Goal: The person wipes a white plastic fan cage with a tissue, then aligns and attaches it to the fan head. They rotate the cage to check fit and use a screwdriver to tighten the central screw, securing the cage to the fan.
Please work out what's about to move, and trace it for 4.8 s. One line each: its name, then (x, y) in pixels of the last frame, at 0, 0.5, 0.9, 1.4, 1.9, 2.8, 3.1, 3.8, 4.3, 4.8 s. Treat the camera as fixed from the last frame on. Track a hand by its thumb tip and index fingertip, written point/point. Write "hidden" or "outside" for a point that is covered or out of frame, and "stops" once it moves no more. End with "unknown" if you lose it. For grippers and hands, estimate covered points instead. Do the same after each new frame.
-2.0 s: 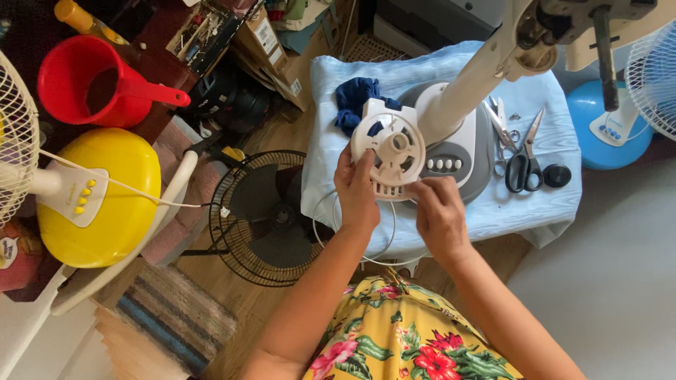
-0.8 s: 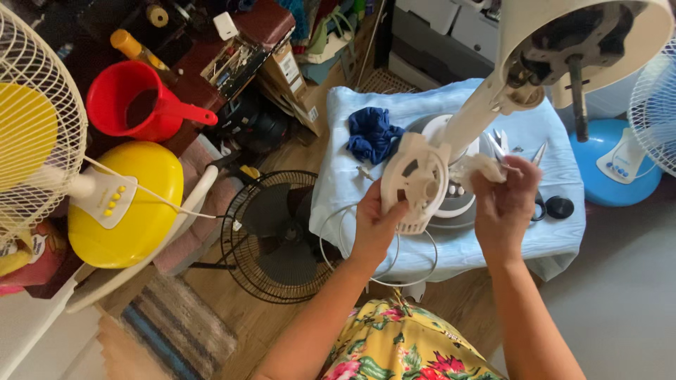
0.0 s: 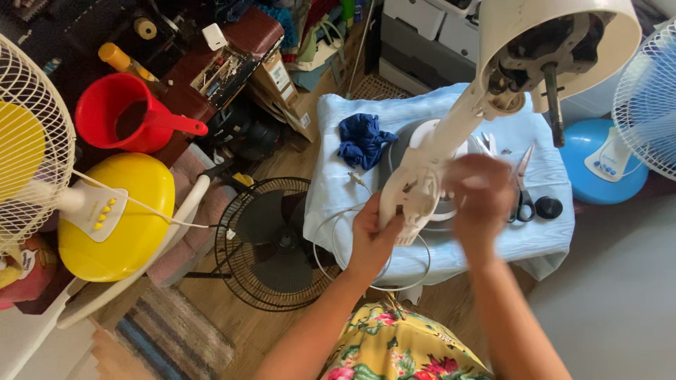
white round plastic fan motor cover: (411, 196) (402, 195) (406, 196) (374, 188) (384, 178) (491, 188) (487, 185) (481, 192) (504, 197) (560, 205)
crumpled white tissue: (440, 173) (419, 195) (485, 189) hidden hidden hidden hidden hidden hidden hidden
left hand: (402, 217)/(400, 188) (398, 222)/(397, 194) (395, 221)/(396, 197) (349, 204)/(344, 172) (342, 175)/(351, 158) (408, 190)/(414, 149) (430, 191)/(427, 146) (443, 178)/(438, 147) (445, 196)/(439, 165) (477, 220)/(485, 183)
right hand: (457, 178)/(460, 173) (436, 183)/(431, 173) (464, 163)/(459, 156) (421, 192)/(422, 182) (444, 171)/(416, 167) (548, 227)/(541, 204) (524, 222)/(515, 189) (483, 230)/(480, 212) (527, 232)/(529, 217) (612, 198)/(613, 194)

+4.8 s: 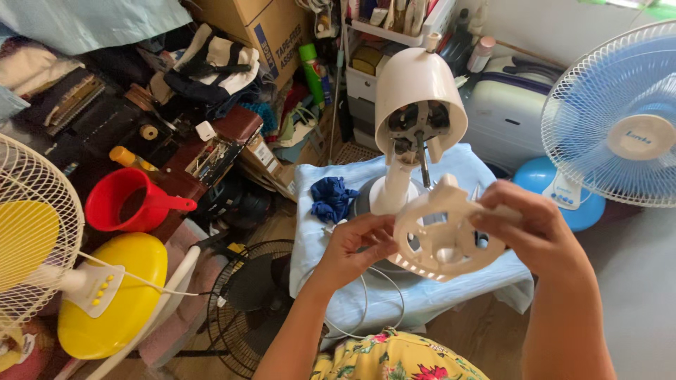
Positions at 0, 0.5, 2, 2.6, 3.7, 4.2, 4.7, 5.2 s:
white round plastic fan motor cover: (448, 230) (419, 188) (425, 180) (426, 180) (414, 156) (414, 159) (421, 230) (398, 188)
left hand: (394, 249)/(397, 219) (377, 215)/(374, 193) (387, 214)/(380, 191) (385, 209)/(379, 187) (381, 182)/(373, 169) (372, 171)/(362, 156) (392, 244)/(364, 204) (379, 185)/(367, 156)
right hand: (478, 220)/(479, 217) (465, 166)/(464, 139) (469, 160)/(465, 132) (470, 169)/(473, 137) (448, 145)/(459, 130) (461, 164)/(472, 137) (447, 257)/(460, 231) (454, 224)/(457, 196)

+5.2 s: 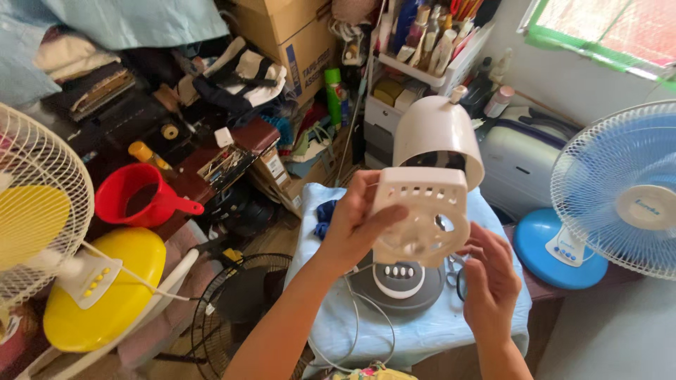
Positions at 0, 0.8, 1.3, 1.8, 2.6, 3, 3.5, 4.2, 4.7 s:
white round plastic fan motor cover: (420, 216) (450, 194) (443, 179) (444, 163) (434, 167) (438, 167) (432, 172) (433, 167) (434, 164)
left hand: (402, 210)/(392, 179) (426, 188)/(419, 145) (420, 175)/(415, 139) (417, 163)/(412, 132) (395, 184)/(384, 152) (410, 194)/(396, 121) (403, 188)/(393, 134) (410, 178)/(400, 135) (412, 181)/(397, 136)
right hand: (471, 259)/(477, 230) (476, 220)/(486, 200) (463, 204)/(477, 185) (466, 190)/(476, 176) (461, 192)/(470, 180) (463, 191)/(473, 175) (399, 207)/(481, 187) (469, 182)/(479, 164) (471, 176)/(476, 159)

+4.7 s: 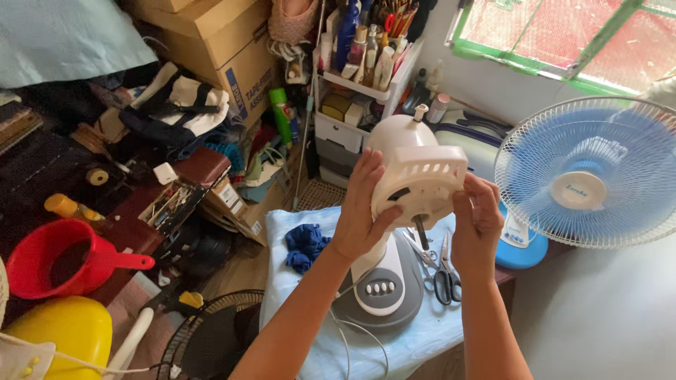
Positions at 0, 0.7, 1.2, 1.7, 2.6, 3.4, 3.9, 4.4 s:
left hand: (400, 208)/(381, 165) (405, 210)/(388, 167) (408, 217)/(388, 169) (408, 193)/(396, 118) (397, 165)/(399, 121) (405, 129)/(389, 111) (407, 129)/(396, 114) (407, 129)/(397, 114)
right hand: (455, 195)/(457, 177) (454, 192)/(456, 167) (452, 186)/(453, 163) (446, 195)/(486, 160) (383, 226)/(472, 202) (373, 217)/(463, 189) (371, 218)/(463, 194) (371, 217)/(468, 193)

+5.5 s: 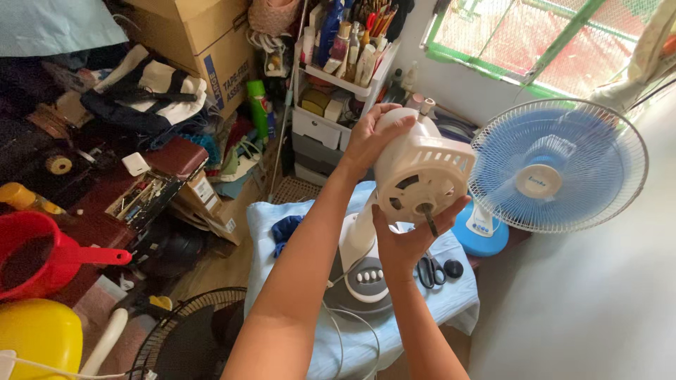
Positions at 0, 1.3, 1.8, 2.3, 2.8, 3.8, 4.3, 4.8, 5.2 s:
white round plastic fan motor cover: (425, 182) (539, 320) (433, 312) (437, 293) (440, 218) (428, 192) (426, 182) stops
left hand: (409, 119)/(400, 107) (350, 144)/(345, 120) (389, 293)/(402, 264) (394, 301)/(401, 264) (416, 239)/(399, 210) (403, 210)/(386, 192) (401, 202)/(385, 190) stops
right hand: (374, 209)/(465, 198) (494, 343)/(486, 284) (487, 331)/(409, 307) (493, 319)/(458, 302) (462, 240)/(467, 223) (439, 214)/(446, 201) (439, 206)/(446, 191) (444, 203)/(447, 189) (390, 231)/(454, 195)

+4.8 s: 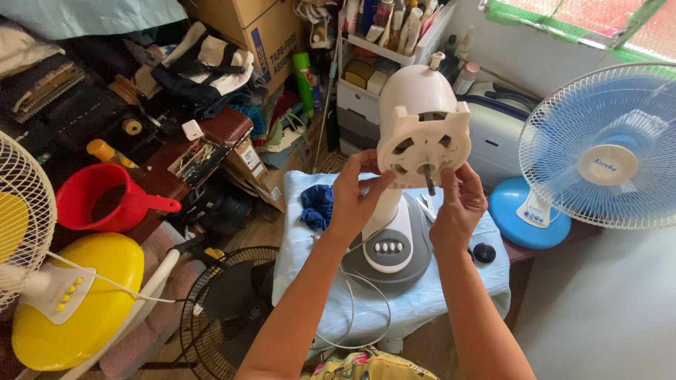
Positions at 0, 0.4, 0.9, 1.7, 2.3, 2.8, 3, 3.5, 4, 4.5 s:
white round plastic fan motor cover: (425, 149) (429, 146) (428, 151) (445, 154) (439, 154) (437, 153) (434, 151) (444, 156) stops
left hand: (394, 175)/(383, 155) (394, 171)/(383, 154) (393, 171)/(381, 155) (425, 87)/(425, 67) (425, 81)/(420, 61) (426, 86)/(424, 64) (423, 85)/(419, 64) (417, 79)/(412, 60) (430, 78)/(429, 64) (427, 81)/(429, 70)
right hand: (448, 173)/(454, 159) (391, 198)/(460, 165) (382, 179)/(472, 168) (392, 182)/(468, 169) (386, 185)/(456, 156) (383, 176)/(447, 156) (380, 174)/(446, 158) (390, 176)/(462, 168) (387, 181)/(473, 166) (390, 181)/(482, 169)

